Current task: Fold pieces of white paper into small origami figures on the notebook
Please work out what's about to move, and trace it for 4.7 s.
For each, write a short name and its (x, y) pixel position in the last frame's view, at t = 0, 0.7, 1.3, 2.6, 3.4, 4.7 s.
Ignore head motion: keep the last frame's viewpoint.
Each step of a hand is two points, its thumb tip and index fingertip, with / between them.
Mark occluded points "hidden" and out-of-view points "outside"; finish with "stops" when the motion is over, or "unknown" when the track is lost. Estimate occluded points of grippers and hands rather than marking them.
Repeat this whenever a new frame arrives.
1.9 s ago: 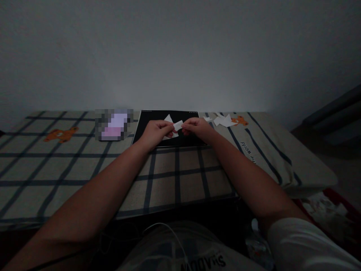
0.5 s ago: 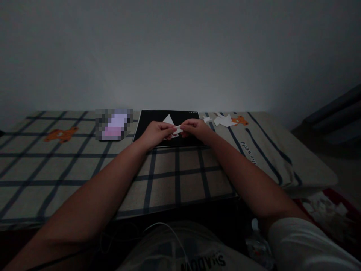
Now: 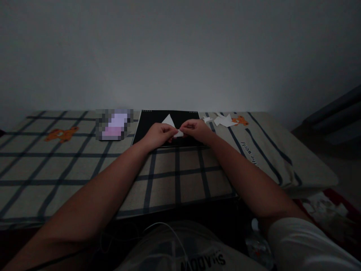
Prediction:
small folded white paper piece: (179, 132) (179, 130) (178, 126) (207, 119) hidden (207, 119)
creased white paper sheet: (169, 122) (169, 122) (169, 122) (169, 122) (170, 126) (177, 129)
left hand: (180, 132)/(177, 136) (180, 131)/(177, 135) (176, 127)/(175, 130) (176, 132)/(175, 133) (176, 137)/(170, 126) (177, 140)/(177, 130)
right hand: (179, 130)/(181, 131) (178, 131)/(183, 131) (177, 129)/(182, 128) (210, 115)/(206, 116) (195, 123)/(187, 123) (185, 136)/(180, 133)

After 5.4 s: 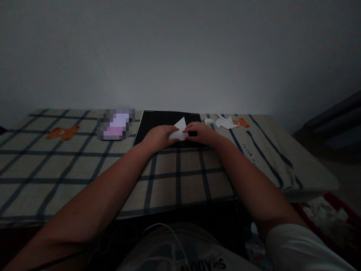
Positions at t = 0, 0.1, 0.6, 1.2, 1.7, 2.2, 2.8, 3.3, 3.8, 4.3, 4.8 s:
creased white paper sheet: (179, 130) (179, 130) (179, 130) (179, 129) (180, 127) (180, 129) (175, 126) (171, 130) (175, 129) stops
left hand: (178, 140)/(178, 130) (178, 140)/(178, 130) (178, 140)/(178, 131) (177, 139)/(178, 130) (177, 136)/(179, 134) (178, 137)/(178, 134) (167, 122)/(168, 126) (158, 127)/(157, 126) (171, 135)/(175, 132) stops
right hand: (186, 138)/(181, 135) (187, 139)/(181, 135) (186, 139)/(181, 135) (184, 138)/(181, 135) (186, 135)/(183, 134) (187, 134)/(187, 136) (186, 137)/(186, 139) (187, 138)/(187, 141) (187, 136)/(187, 139) (187, 137)/(187, 139) (187, 136)/(183, 137)

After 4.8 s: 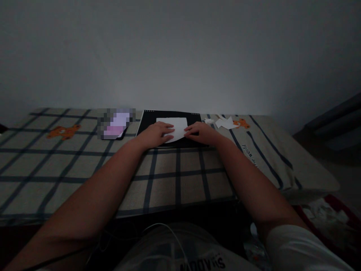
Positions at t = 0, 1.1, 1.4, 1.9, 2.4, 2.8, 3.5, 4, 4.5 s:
left hand: (172, 137)/(175, 131) (170, 134)/(172, 134) (169, 132)/(170, 133) (167, 128)/(168, 122) (167, 125)/(164, 112) (169, 128)/(167, 115) (166, 125)/(163, 111) (164, 124)/(161, 108) (174, 135)/(179, 125)
right hand: (187, 136)/(183, 137) (187, 132)/(188, 136) (188, 130)/(188, 134) (189, 128)/(189, 132) (188, 131)/(187, 132) (185, 134)/(183, 125) (186, 132)/(187, 129) (188, 130)/(192, 134) (190, 126)/(195, 131)

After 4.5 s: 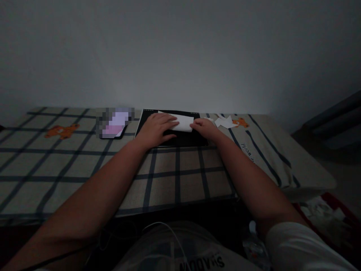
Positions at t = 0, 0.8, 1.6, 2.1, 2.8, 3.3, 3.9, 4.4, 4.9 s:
creased white paper sheet: (179, 123) (168, 113) (178, 132) (178, 133) (177, 125) (182, 121) (184, 116) (179, 112) (176, 115)
left hand: (174, 134)/(178, 125) (166, 116)/(165, 108) (178, 122)/(172, 128) (178, 123)/(172, 128) (173, 117)/(169, 123) (173, 120)/(170, 117) (182, 128)/(183, 116) (183, 126)/(181, 110) (183, 126)/(179, 112)
right hand: (190, 125)/(194, 130) (191, 113)/(189, 117) (182, 125)/(186, 130) (182, 125)/(184, 132) (182, 124)/(186, 127) (188, 118)/(191, 122) (180, 124)/(176, 120) (178, 126)/(171, 120) (176, 131)/(168, 126)

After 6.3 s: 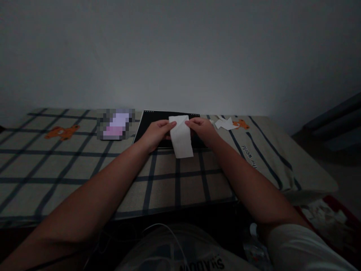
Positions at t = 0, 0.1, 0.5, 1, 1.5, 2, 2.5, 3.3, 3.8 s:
creased white paper sheet: (180, 136) (181, 137) (180, 137) (180, 137) (180, 137) (182, 132) (176, 125) (177, 122) (178, 117)
left hand: (179, 123)/(177, 126) (179, 123)/(176, 126) (179, 124)/(173, 127) (175, 120)/(172, 124) (172, 120)/(170, 122) (179, 126)/(175, 131) (173, 120)/(168, 126) (176, 123)/(171, 129) (175, 121)/(173, 126)

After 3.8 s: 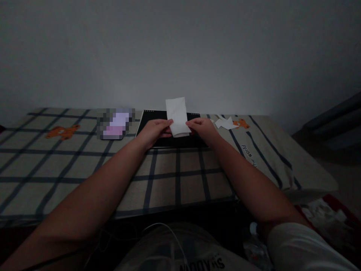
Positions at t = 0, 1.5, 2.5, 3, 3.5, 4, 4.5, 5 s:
creased white paper sheet: (178, 117) (179, 117) (180, 130) (180, 131) (179, 132) (179, 134) (180, 129) (182, 128)

